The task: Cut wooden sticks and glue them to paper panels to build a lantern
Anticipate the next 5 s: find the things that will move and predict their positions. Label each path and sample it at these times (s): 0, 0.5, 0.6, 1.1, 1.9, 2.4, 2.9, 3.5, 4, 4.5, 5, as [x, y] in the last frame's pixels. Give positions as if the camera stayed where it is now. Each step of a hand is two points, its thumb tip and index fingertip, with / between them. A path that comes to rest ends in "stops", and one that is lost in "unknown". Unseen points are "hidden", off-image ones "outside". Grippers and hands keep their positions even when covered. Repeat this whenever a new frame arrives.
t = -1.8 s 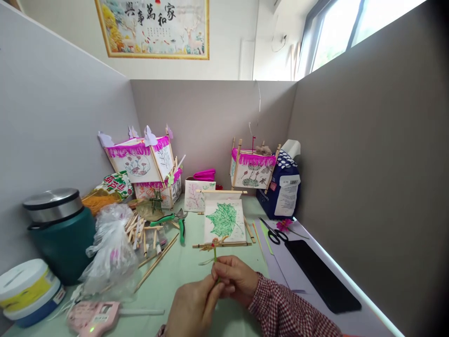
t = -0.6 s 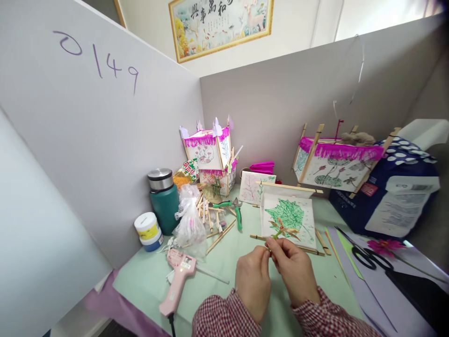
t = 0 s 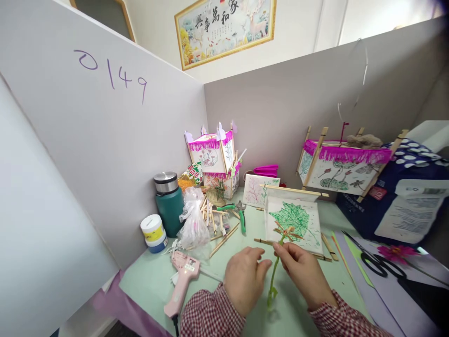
green stem with dried flower: [276, 267] [254, 270] [258, 266] [259, 265] [262, 278] [246, 276] stops
broad dried leaf: [218, 192] hidden hidden hidden [267, 232] [260, 233] [263, 205] [269, 237] [281, 243] [368, 180] [345, 136]
sprig of narrow dark green leaves: hidden hidden hidden hidden [261, 206] [257, 219] [234, 211] [249, 216] [262, 221] [345, 164] [331, 137]
left hand: [268, 260]/[268, 258] [225, 194]/[223, 194] [227, 194]/[225, 193] [236, 192]/[233, 189] [249, 192]/[248, 193] [247, 219]/[247, 217] [227, 229]/[230, 225] [253, 248]/[248, 230] [273, 257]/[260, 232] [281, 256]/[275, 232] [277, 257]/[284, 255]
right hand: [274, 244]/[279, 261] [258, 252]/[260, 265] [259, 254]/[262, 267] [260, 257]/[262, 266] [265, 256]/[265, 266] [275, 232]/[280, 243] [275, 213]/[277, 217] [283, 237]/[288, 246] [287, 241]/[281, 236] [373, 180]/[370, 176] [340, 135]/[359, 127]

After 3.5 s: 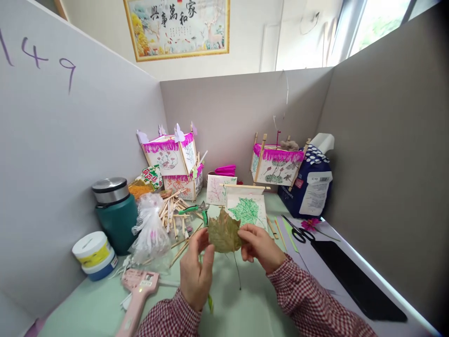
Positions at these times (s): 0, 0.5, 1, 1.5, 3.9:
green stem with dried flower: [210, 300] [210, 300] [210, 300] [210, 300] [279, 144]
broad dried leaf: [224, 232] [232, 236] [288, 177] [280, 143] [283, 145]
sprig of narrow dark green leaves: [207, 216] [219, 219] [276, 164] [270, 143] hidden
left hand: [210, 246]/[206, 229] [227, 249]/[217, 229] [234, 247]/[229, 227] [232, 249]/[238, 245] [252, 295]/[255, 304]
right hand: [236, 230]/[240, 237] [239, 233]/[235, 229] [291, 175]/[291, 172] [275, 141]/[286, 136] [285, 141]/[286, 140]

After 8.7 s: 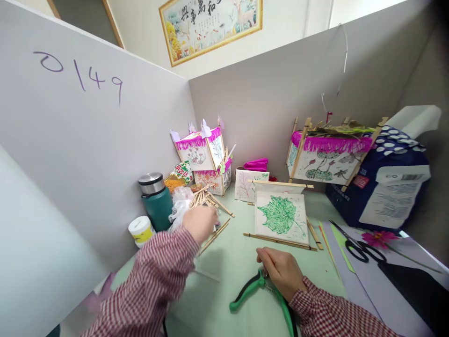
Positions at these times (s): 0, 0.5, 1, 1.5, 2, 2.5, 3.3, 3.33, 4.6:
pale wooden stick: hidden hidden [202, 186] [236, 215] [268, 241] [268, 243] [263, 249] [263, 249] [268, 296]
thin tan wooden stick: [214, 238] [214, 238] [214, 238] [214, 238] [214, 238] [214, 238] [222, 229] [222, 229] [253, 240]
left hand: [217, 216]/[213, 219] [209, 191]/[205, 188] [203, 191]/[200, 191] [230, 215]/[224, 225] [270, 246]/[269, 256] [267, 241]/[267, 250] [211, 241]/[213, 244] [211, 241]/[213, 244] [244, 225]/[252, 233]
right hand: [261, 250]/[261, 265] [261, 248]/[261, 265] [261, 250]/[261, 265] [267, 242]/[260, 245] [273, 236]/[270, 239] [271, 236]/[268, 241] [260, 251]/[258, 252] [260, 251]/[258, 252] [263, 246]/[259, 247]

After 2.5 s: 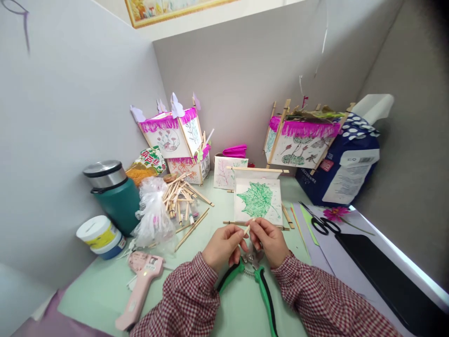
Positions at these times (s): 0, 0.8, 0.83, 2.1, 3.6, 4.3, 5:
pale wooden stick: [246, 231] [242, 237] [241, 237] [247, 285] [236, 220] [231, 220] [225, 218]
thin tan wooden stick: [192, 229] [199, 221] [200, 220] [233, 231] [228, 224] [223, 219] [220, 218]
left hand: [246, 229]/[246, 238] [187, 236]/[190, 237] [187, 235]/[190, 237] [222, 217]/[230, 223] [233, 226]/[235, 226] [227, 221]/[232, 223] [228, 223]/[229, 228]
right hand: [250, 223]/[247, 228] [239, 240]/[237, 241] [239, 240]/[237, 241] [242, 235]/[238, 236] [231, 231]/[234, 240] [228, 230]/[226, 238] [226, 236]/[222, 235]

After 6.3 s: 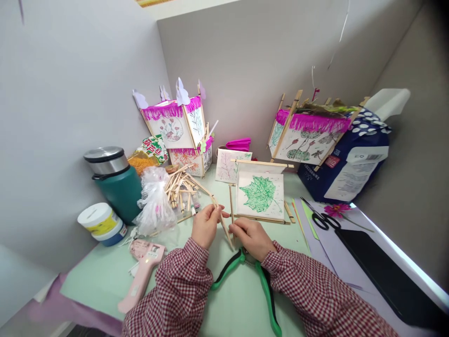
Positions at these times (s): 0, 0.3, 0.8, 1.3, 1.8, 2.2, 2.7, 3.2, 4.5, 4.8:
green-handled pruning shears: [249, 259] [249, 259] [249, 259] [254, 262] [301, 235] [271, 215] [274, 220] [271, 224] [253, 226] [263, 221]
pale wooden stick: [222, 222] [219, 220] [216, 221] [224, 226] [221, 231] [221, 213] [217, 223] [222, 226] [231, 222] [230, 215]
thin tan wooden stick: [232, 208] [225, 213] [232, 241] stops
left hand: [222, 206]/[225, 209] [218, 204]/[218, 208] [215, 205]/[214, 210] [229, 212]/[228, 214] [230, 212]/[233, 218] [228, 209]/[232, 210] [219, 203]/[229, 203] [227, 210]/[234, 210] [244, 221]/[243, 220] [229, 208]/[240, 210]
right hand: [231, 226]/[233, 235] [230, 229]/[238, 236] [249, 227]/[256, 237] [272, 283]/[266, 257] [290, 256]/[279, 244] [262, 223]/[256, 220] [290, 218]/[254, 222] [283, 232]/[258, 226] [253, 242]/[259, 211] [264, 242]/[256, 214]

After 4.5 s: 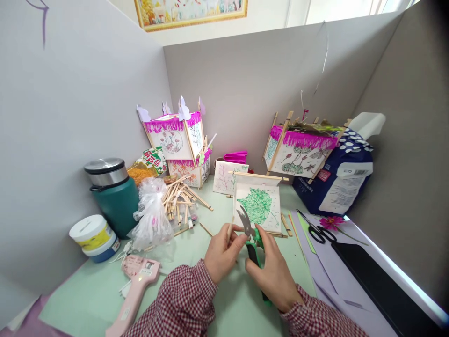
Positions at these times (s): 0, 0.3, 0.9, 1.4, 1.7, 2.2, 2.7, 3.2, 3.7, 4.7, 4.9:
green-handled pruning shears: [252, 240] [261, 235] [258, 234] [259, 236] [259, 237] [259, 237] [258, 237] [257, 238] stops
pale wooden stick: [229, 235] [229, 229] [226, 243] [224, 240] [225, 240] [226, 245] stops
left hand: [242, 234]/[241, 234] [227, 221]/[238, 223] [231, 225]/[240, 221] [223, 221]/[237, 218] [226, 222]/[236, 225] [227, 223]/[230, 225] [228, 224]/[232, 223] [230, 225]/[238, 226] [231, 225]/[236, 233] [233, 227]/[237, 239] [233, 227]/[236, 240]
right hand: [251, 257]/[257, 224] [263, 257]/[254, 227] [262, 250]/[252, 228] [262, 253]/[251, 229] [262, 254]/[251, 229] [261, 254]/[251, 230] [261, 254]/[250, 229] [260, 256]/[250, 230] [271, 257]/[253, 224] [274, 252]/[251, 224] [274, 253]/[253, 226]

